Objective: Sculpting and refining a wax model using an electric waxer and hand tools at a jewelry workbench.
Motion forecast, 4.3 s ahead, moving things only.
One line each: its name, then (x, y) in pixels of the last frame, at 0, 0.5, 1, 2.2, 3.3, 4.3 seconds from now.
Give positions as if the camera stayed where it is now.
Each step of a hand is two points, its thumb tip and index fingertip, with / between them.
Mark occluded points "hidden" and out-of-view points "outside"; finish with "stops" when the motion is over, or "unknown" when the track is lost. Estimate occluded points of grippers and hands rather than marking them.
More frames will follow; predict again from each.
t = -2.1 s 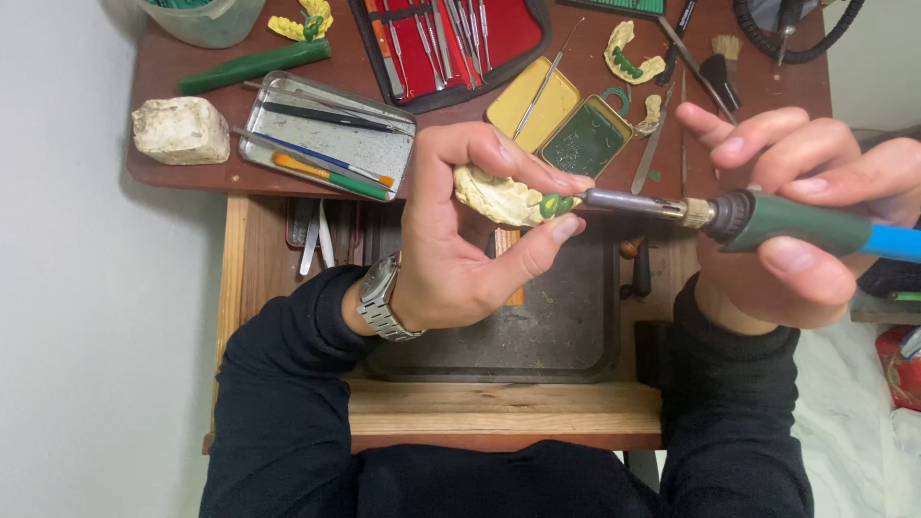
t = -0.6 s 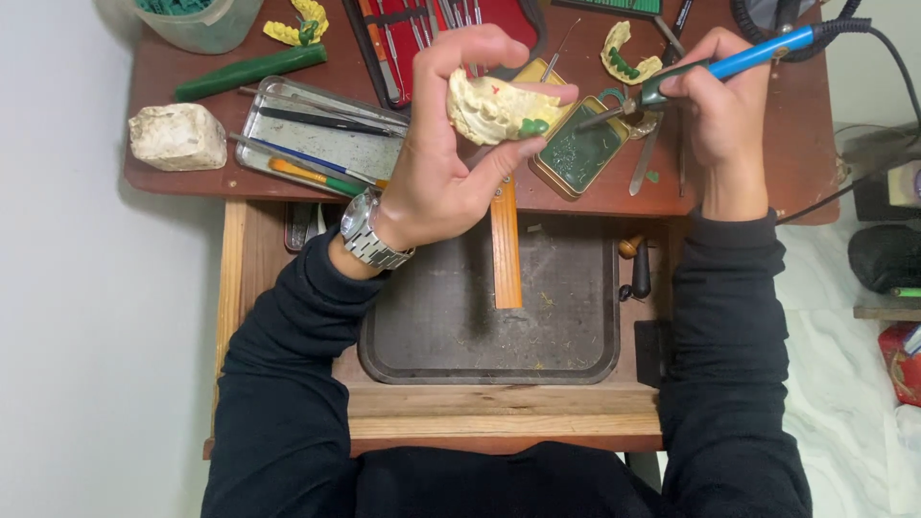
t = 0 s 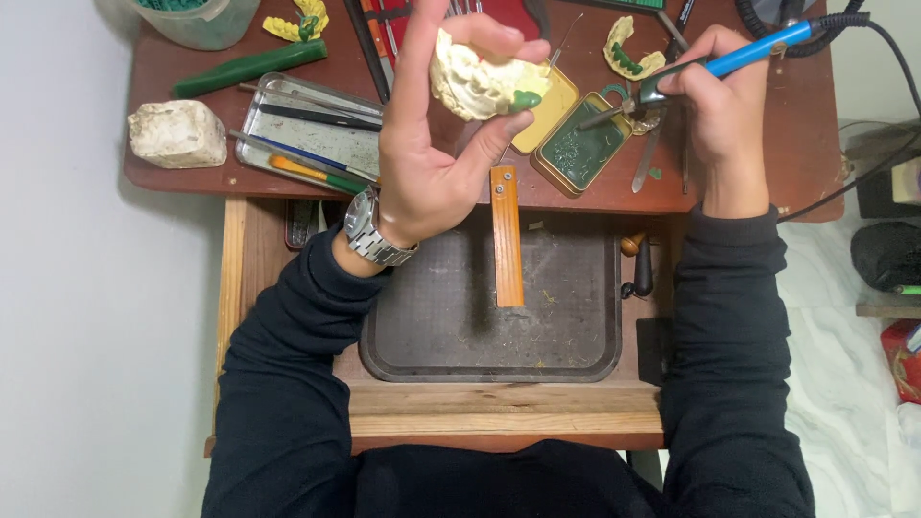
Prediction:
yellow plaster dental model: (485, 82) (479, 65) (482, 72) (524, 183) (524, 190) (524, 195)
electric waxer with blue and green handle: (676, 81) (679, 81) (762, 74) (823, 239) stops
small green wax tooth caps: (525, 99) (512, 96) (508, 118) (557, 214) (559, 220) (560, 227)
left hand: (532, 118)/outside (527, 125)/(434, 1) (530, 145)/(436, 5) (563, 235)/(473, 125) (561, 240)/(470, 132) (563, 244)/(473, 141)
right hand: (678, 81)/(682, 72) (680, 79)/(681, 69) (765, 74)/(780, 49) (817, 266)/(839, 202) stops

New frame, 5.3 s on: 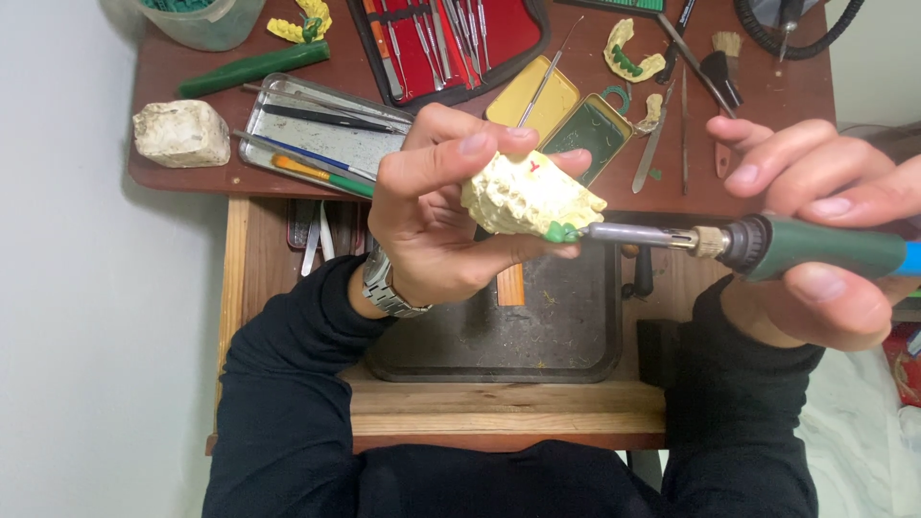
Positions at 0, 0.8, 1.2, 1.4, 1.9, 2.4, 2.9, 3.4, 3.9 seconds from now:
yellow plaster dental model: (530, 196) (531, 198) (539, 201) (541, 200) (542, 202) (542, 206) (540, 258) (544, 344) (548, 363)
electric waxer with blue and green handle: (820, 249) (825, 250) (829, 259) (827, 260) (827, 259) (828, 258) (876, 264) (885, 262) (888, 255)
small green wax tooth caps: (561, 233) (561, 237) (559, 245) (559, 244) (562, 247) (562, 249) (556, 278) hidden hidden
left hand: (562, 246)/(481, 147) (559, 253)/(480, 154) (560, 246)/(484, 174) (558, 244)/(487, 171) (563, 246)/(490, 173) (564, 246)/(490, 180) (520, 319)/(495, 316) (557, 446)/(542, 385) (576, 452)/(555, 409)
right hand: (813, 276)/(834, 213) (819, 278)/(835, 211) (824, 298)/(834, 223) (821, 296)/(830, 225) (821, 294)/(838, 223) (823, 294)/(836, 222) (875, 307)/(879, 227) (889, 303)/(887, 232) (895, 297)/(891, 220)

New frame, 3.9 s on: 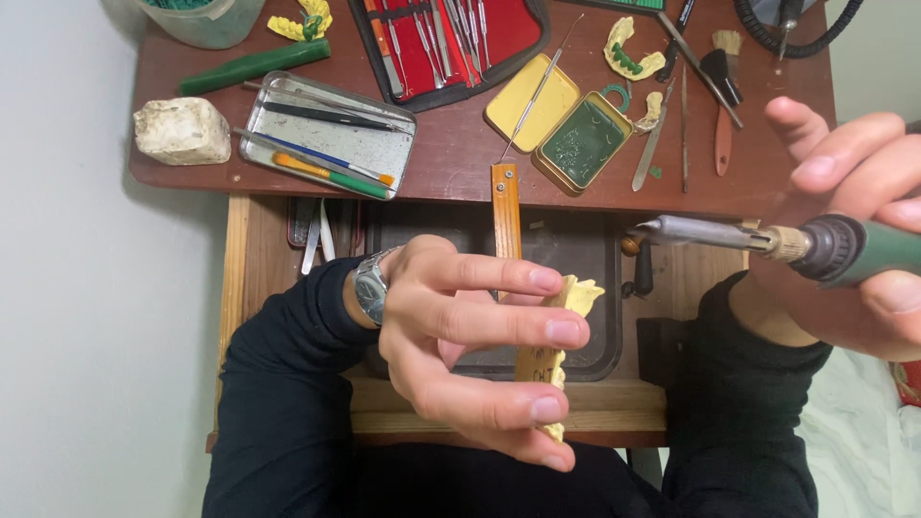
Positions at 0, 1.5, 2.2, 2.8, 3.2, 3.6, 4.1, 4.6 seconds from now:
yellow plaster dental model: (547, 360) (498, 218) (508, 237) (516, 252) (544, 242) (512, 202) (521, 204) (523, 200)
electric waxer with blue and green handle: (885, 252) (891, 234) (896, 236) (898, 239) (877, 158) (693, 100) (676, 91) (675, 90)
small green wax tooth caps: hidden (540, 198) (538, 209) (548, 234) (540, 201) (535, 189) (541, 192) (548, 180)
left hand: (574, 448)/(554, 405) (532, 250)/(460, 189) (537, 260)/(468, 212) (525, 283)/(485, 215) (511, 242)/(529, 229) (544, 248)/(537, 156) (550, 238)/(535, 189) (552, 230)/(535, 192)
right hand: (892, 294)/(888, 217) (895, 264)/(872, 218) (900, 277)/(893, 204) (902, 267)/(890, 213) (885, 182)/(891, 114) (695, 108)/(713, 84) (686, 90)/(686, 76) (682, 91)/(683, 79)

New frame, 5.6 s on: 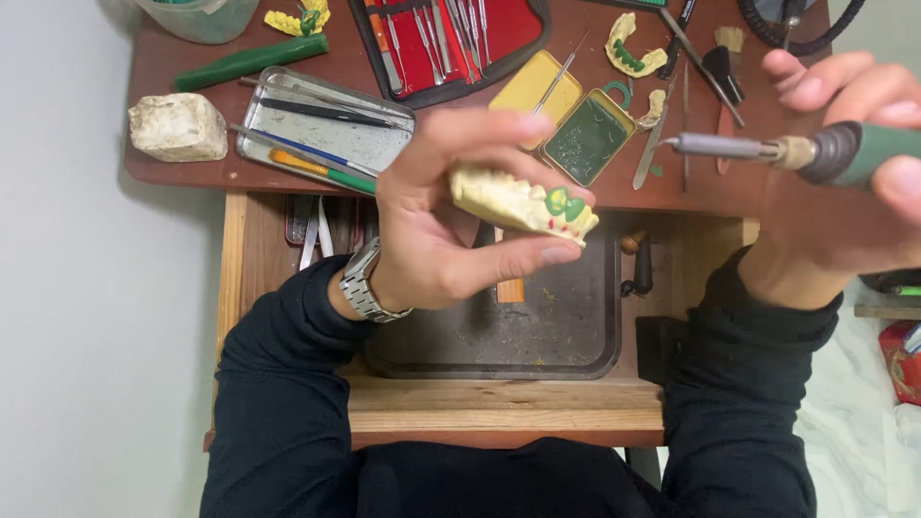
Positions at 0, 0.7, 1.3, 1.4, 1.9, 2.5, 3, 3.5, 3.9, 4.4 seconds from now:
yellow plaster dental model: (521, 206) (491, 228) (491, 226) (491, 226) (490, 229) (490, 229) (489, 231) (490, 233) stops
electric waxer with blue and green handle: (889, 155) (847, 265) (804, 267) (804, 266) (801, 269) (802, 270) (800, 270) (796, 271) (805, 274) (805, 273)
small green wax tooth caps: (564, 204) (536, 227) (538, 227) (538, 227) (537, 228) (537, 229) (538, 231) (537, 231) (538, 233) (540, 239)
left hand: (568, 259)/(532, 130) (552, 249)/(490, 204) (547, 251)/(491, 195) (550, 251)/(489, 195) (549, 251)/(489, 195) (552, 251)/(486, 200) (553, 255)/(486, 200) (550, 255)/(486, 199) (548, 255)/(486, 199) (551, 258)/(486, 207)
right hand: (898, 178)/(880, 115) (835, 304)/(847, 227) (790, 300)/(817, 234) (794, 302)/(818, 236) (787, 302)/(819, 236) (787, 302)/(814, 235) (783, 304)/(814, 237) (776, 306)/(815, 239) (785, 308)/(822, 241) (785, 306)/(821, 244)

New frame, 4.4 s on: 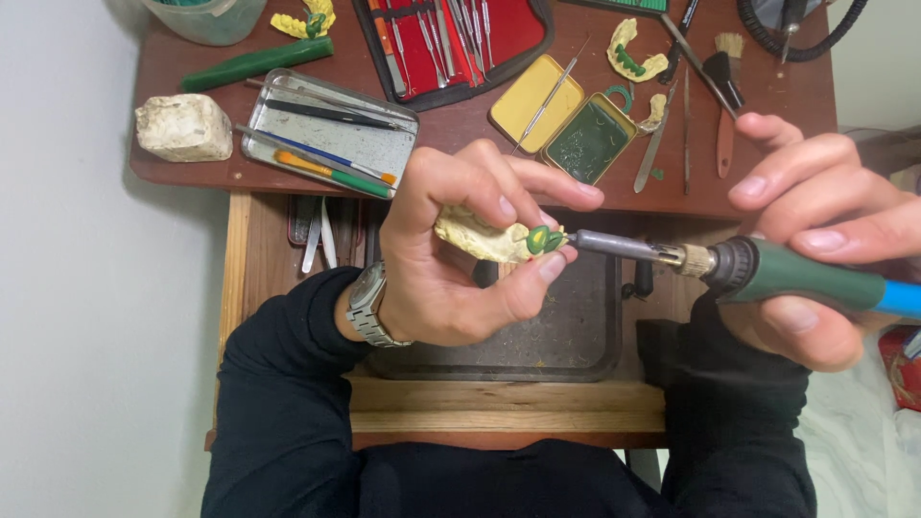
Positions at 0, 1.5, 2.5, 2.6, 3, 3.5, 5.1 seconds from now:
yellow plaster dental model: (495, 240) (496, 250) (533, 241) stops
electric waxer with blue and green handle: (806, 276) (810, 277) (840, 303) (840, 303) (831, 301) (833, 303) (917, 206)
small green wax tooth caps: (544, 240) (543, 248) (555, 267) (553, 268) (556, 272) (557, 275) (573, 260)
left hand: (555, 259)/(492, 208) (554, 267)/(495, 223) (558, 279)/(515, 264) (559, 278)/(516, 257) (559, 277)/(518, 265) (558, 283)/(517, 268) (547, 284)/(523, 236)
right hand: (786, 309)/(822, 247) (794, 313)/(830, 248) (828, 338)/(838, 267) (823, 337)/(837, 272) (815, 334)/(828, 270) (815, 340)/(832, 272) outside/(876, 180)

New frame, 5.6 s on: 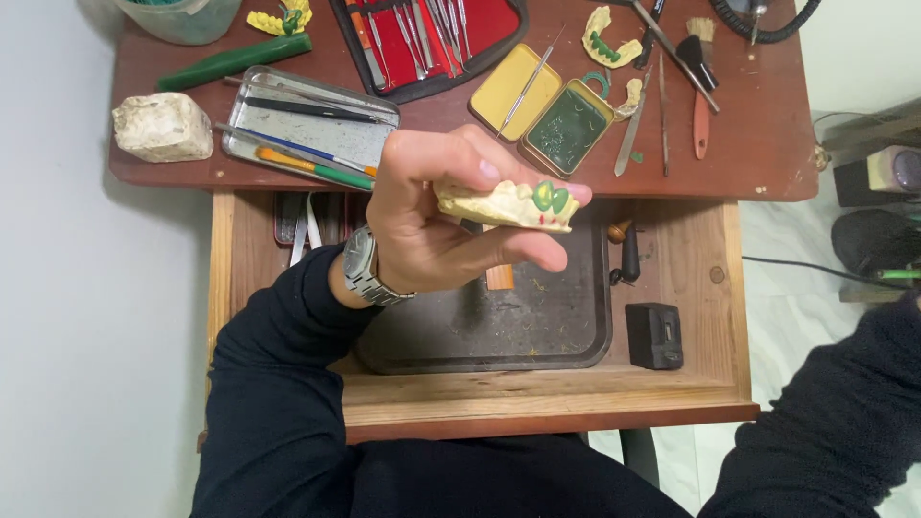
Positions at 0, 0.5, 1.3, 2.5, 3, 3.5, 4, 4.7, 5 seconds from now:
yellow plaster dental model: (507, 207) (527, 206) (540, 198) (536, 185) (548, 195) (561, 176) (560, 191) (448, 123) (436, 137)
small green wax tooth caps: (550, 199) (570, 198) (581, 194) (577, 186) (576, 237) (592, 208) (594, 223) (645, 259) (633, 252)
left hand: (544, 264)/(477, 177) (555, 270)/(499, 168) (566, 257)/(516, 157) (545, 227)/(502, 115) (542, 231)/(524, 73) (562, 211)/(563, 105) (558, 221)/(562, 117) (442, 139)/(447, 105) (411, 139)/(422, 133)

